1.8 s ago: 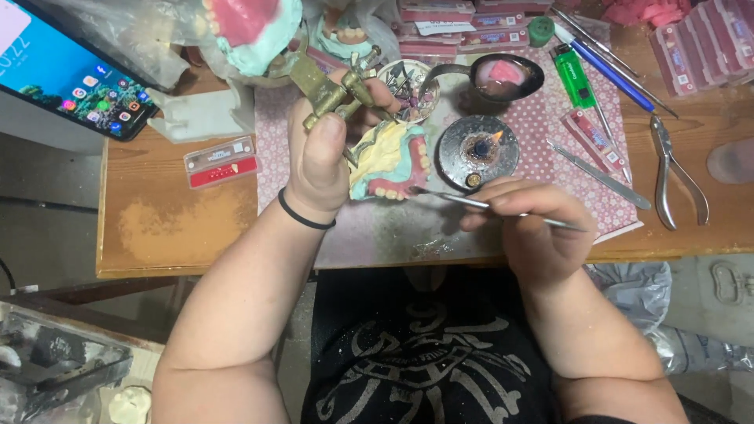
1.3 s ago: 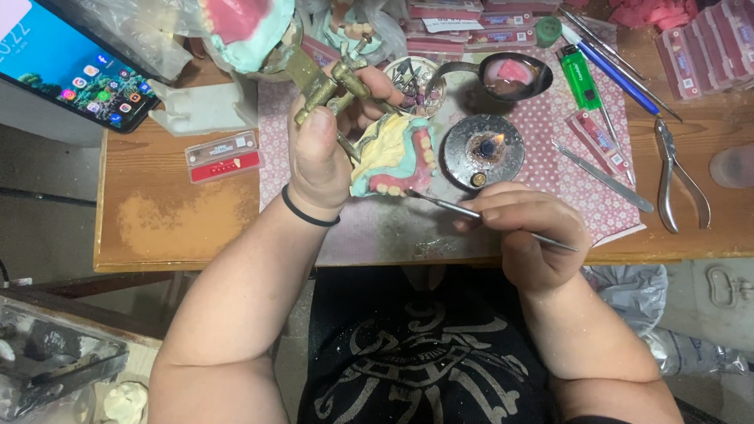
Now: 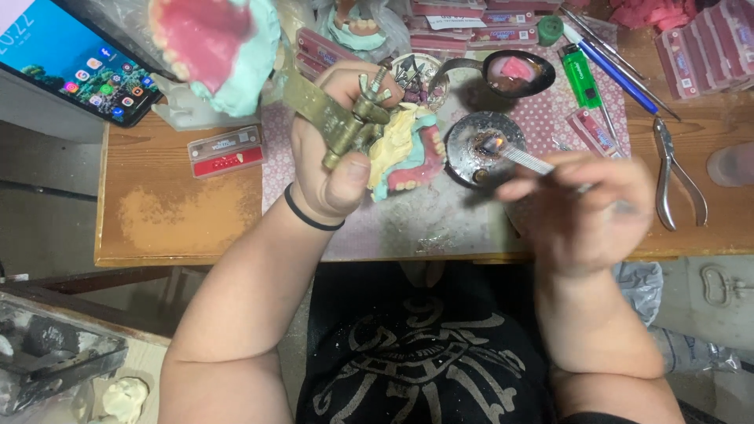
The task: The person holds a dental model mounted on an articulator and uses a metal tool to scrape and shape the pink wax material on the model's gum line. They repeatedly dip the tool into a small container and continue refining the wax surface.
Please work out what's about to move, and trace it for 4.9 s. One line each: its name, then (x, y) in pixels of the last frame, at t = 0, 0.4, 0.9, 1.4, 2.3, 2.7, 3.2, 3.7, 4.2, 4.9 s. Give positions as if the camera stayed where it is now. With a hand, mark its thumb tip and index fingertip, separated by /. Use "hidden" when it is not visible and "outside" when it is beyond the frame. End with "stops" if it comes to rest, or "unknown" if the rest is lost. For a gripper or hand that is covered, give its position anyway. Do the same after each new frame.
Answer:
brass articulator with dental models: (348, 130) (365, 189) (365, 221) (366, 225) (372, 225) (374, 209) (376, 212) (374, 214) stops
metal wax carving tool: (563, 177) (611, 108) (605, 120) (512, 191) (600, 117) (562, 170) (508, 186) (507, 200) (601, 123) (520, 180)
left hand: (361, 155)/(393, 98) (411, 213)/(381, 121) (408, 216)/(376, 176) (415, 217)/(382, 175) (417, 211)/(385, 168) (418, 203)/(394, 160) (416, 204)/(393, 162) (415, 205)/(393, 165) (414, 200)/(391, 161) (412, 203)/(385, 165)
right hand: (599, 200)/(563, 178) (648, 98)/(616, 102) (638, 112)/(606, 111) (519, 199)/(499, 189) (626, 107)/(595, 110) (578, 174)/(550, 161) (520, 201)/(497, 184) (513, 215)/(494, 193) (625, 116)/(592, 112) (532, 188)/(512, 175)

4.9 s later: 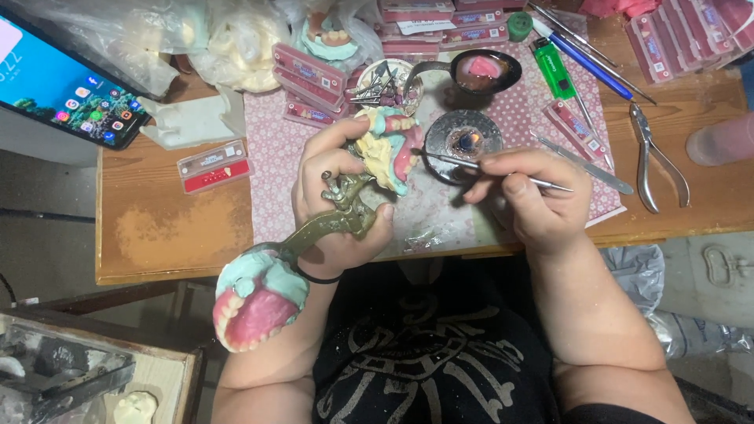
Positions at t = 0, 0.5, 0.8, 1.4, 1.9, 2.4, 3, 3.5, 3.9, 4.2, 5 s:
metal wax carving tool: (495, 171) (483, 179) (483, 185) (563, 117) (485, 172) (481, 176) (471, 186) (477, 194) (490, 190) (562, 116) (477, 185)
right hand: (506, 178)/(487, 167) (497, 190)/(476, 176) (497, 199)/(479, 181) (583, 110)/(560, 106) (494, 184)/(480, 171) (490, 189)/(473, 172) (485, 204)/(464, 181) (490, 209)/(471, 193) (500, 199)/(481, 180) (587, 116)/(561, 108) (488, 199)/(471, 183)

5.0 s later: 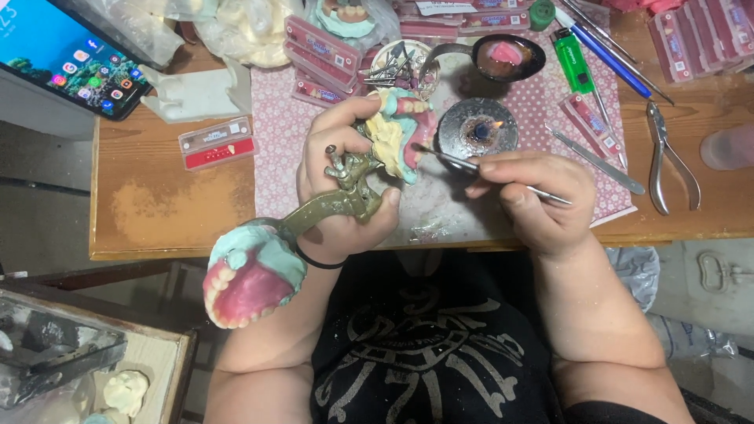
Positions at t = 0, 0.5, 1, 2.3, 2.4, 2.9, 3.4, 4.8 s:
brass articulator with dental models: (351, 198) (353, 199) (363, 198) (365, 197) (365, 197) (364, 197) (357, 193) (372, 144)
metal wax carving tool: (494, 175) (488, 177) (486, 169) (492, 167) (490, 168) (486, 178) (566, 135) (477, 190)
left hand: (394, 186)/(365, 145) (393, 184)/(368, 143) (401, 185)/(376, 145) (403, 188)/(381, 146) (403, 188)/(381, 145) (403, 187)/(378, 143) (395, 186)/(367, 138) (404, 169)/(370, 135)
right hand: (505, 190)/(486, 173) (502, 193)/(480, 176) (499, 179)/(477, 168) (498, 178)/(483, 163) (498, 180)/(482, 166) (489, 190)/(475, 173) (589, 119)/(567, 126) (488, 188)/(470, 185)

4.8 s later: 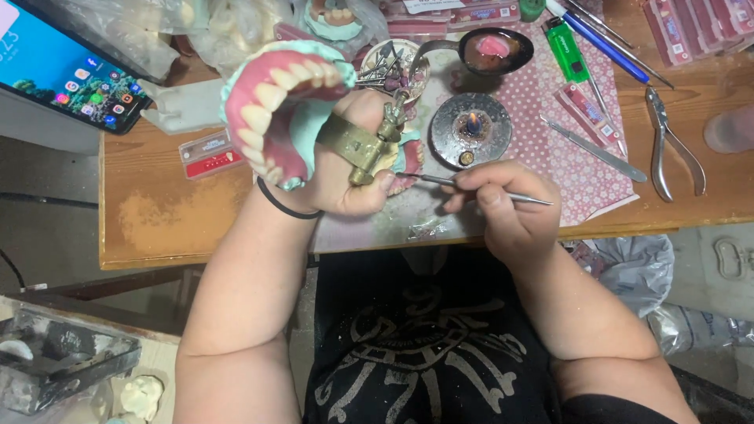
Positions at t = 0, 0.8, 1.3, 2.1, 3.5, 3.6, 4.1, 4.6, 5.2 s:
brass articulator with dental models: (363, 147) (366, 145) (365, 144) (359, 140) (357, 170) (355, 178) (359, 190) stops
metal wax carving tool: (471, 188) (467, 194) (461, 199) (455, 213) (582, 85) (588, 89) (517, 158) (516, 157) (500, 171)
left hand: (395, 171)/(361, 139) (396, 169)/(377, 110) (400, 170)/(368, 94) (392, 166)/(381, 136) (411, 184)/(382, 94) (412, 192)/(378, 124) (421, 203)/(374, 138) (426, 207)/(372, 138) (428, 205)/(378, 135)
right hand: (482, 186)/(464, 183) (469, 196)/(453, 192) (463, 204)/(452, 195) (451, 226)/(429, 201) (604, 72)/(576, 75) (613, 78)/(583, 77) (535, 168)/(514, 153) (534, 169)/(513, 152) (514, 187)/(490, 165)

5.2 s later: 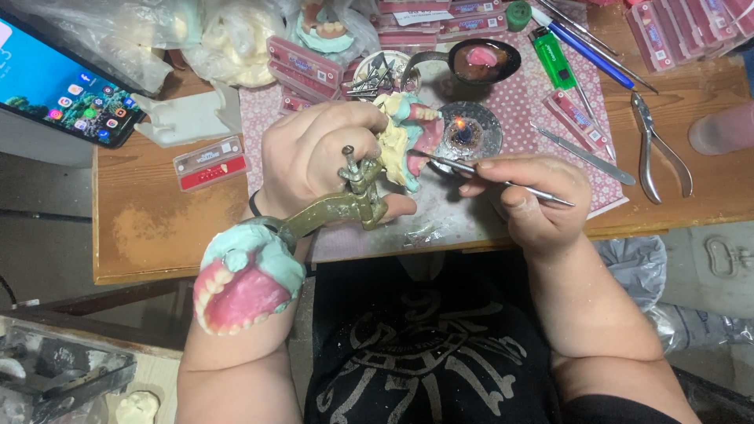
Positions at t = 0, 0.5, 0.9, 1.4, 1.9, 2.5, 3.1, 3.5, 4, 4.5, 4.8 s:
brass articulator with dental models: (357, 204) (354, 205) (351, 204) (347, 202) (344, 204) (350, 201) (350, 200) (330, 188) (331, 188) (334, 194) (334, 197)
metal wax carving tool: (491, 178) (503, 178) (512, 175) (519, 170) (510, 176) (499, 192) (560, 155) (542, 137) (550, 138) stops
left hand: (422, 213)/(371, 146) (413, 218)/(362, 151) (415, 213)/(359, 152) (414, 217)/(361, 150) (415, 219)/(357, 157) (413, 215)/(358, 156) (414, 215)/(359, 142) (398, 193)/(364, 130) (397, 197)/(345, 149) (403, 195)/(353, 146) (405, 198)/(356, 151)
right hand: (505, 194)/(482, 172) (518, 192)/(494, 175) (530, 183)/(505, 171) (542, 181)/(519, 168) (528, 188)/(506, 172) (515, 212)/(487, 191) (581, 146)/(544, 149) (552, 121)/(531, 127) (560, 120)/(536, 130) stops

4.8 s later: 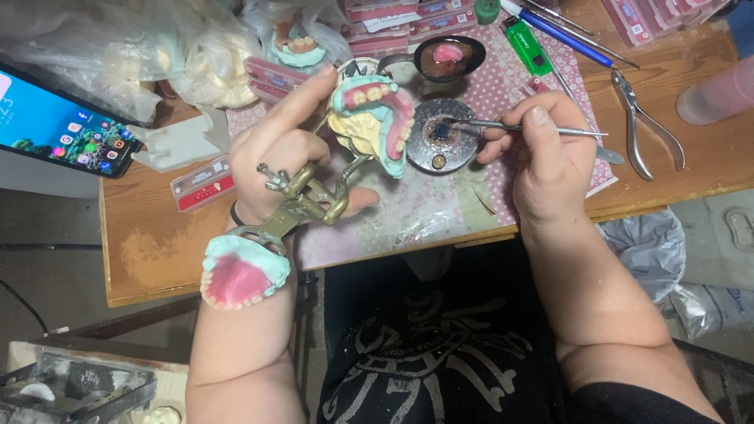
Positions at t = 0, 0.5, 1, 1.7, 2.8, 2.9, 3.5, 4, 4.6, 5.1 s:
brass articulator with dental models: (306, 204) (320, 207) (309, 204) (310, 205) (260, 140) (274, 149) (284, 147) (280, 130) (296, 136) (292, 133)
metal wax carving tool: (524, 128) (487, 180) (493, 186) (495, 177) (525, 125) (524, 126) (525, 133) (530, 124) (457, 185) (464, 173)
left hand: (374, 198)/(325, 158) (385, 201)/(330, 169) (375, 200)/(324, 167) (377, 201)/(330, 171) (327, 161)/(310, 108) (334, 165)/(312, 126) (336, 163)/(322, 117) (315, 152)/(342, 145) (331, 158)/(352, 142) (326, 155)/(353, 153)
right hand: (532, 108)/(512, 120) (493, 199)/(471, 179) (499, 200)/(474, 184) (505, 192)/(483, 177) (534, 106)/(514, 119) (534, 106)/(514, 120) (541, 111)/(521, 126) (542, 105)/(524, 115) (462, 182)/(445, 181) (475, 158)/(455, 170)

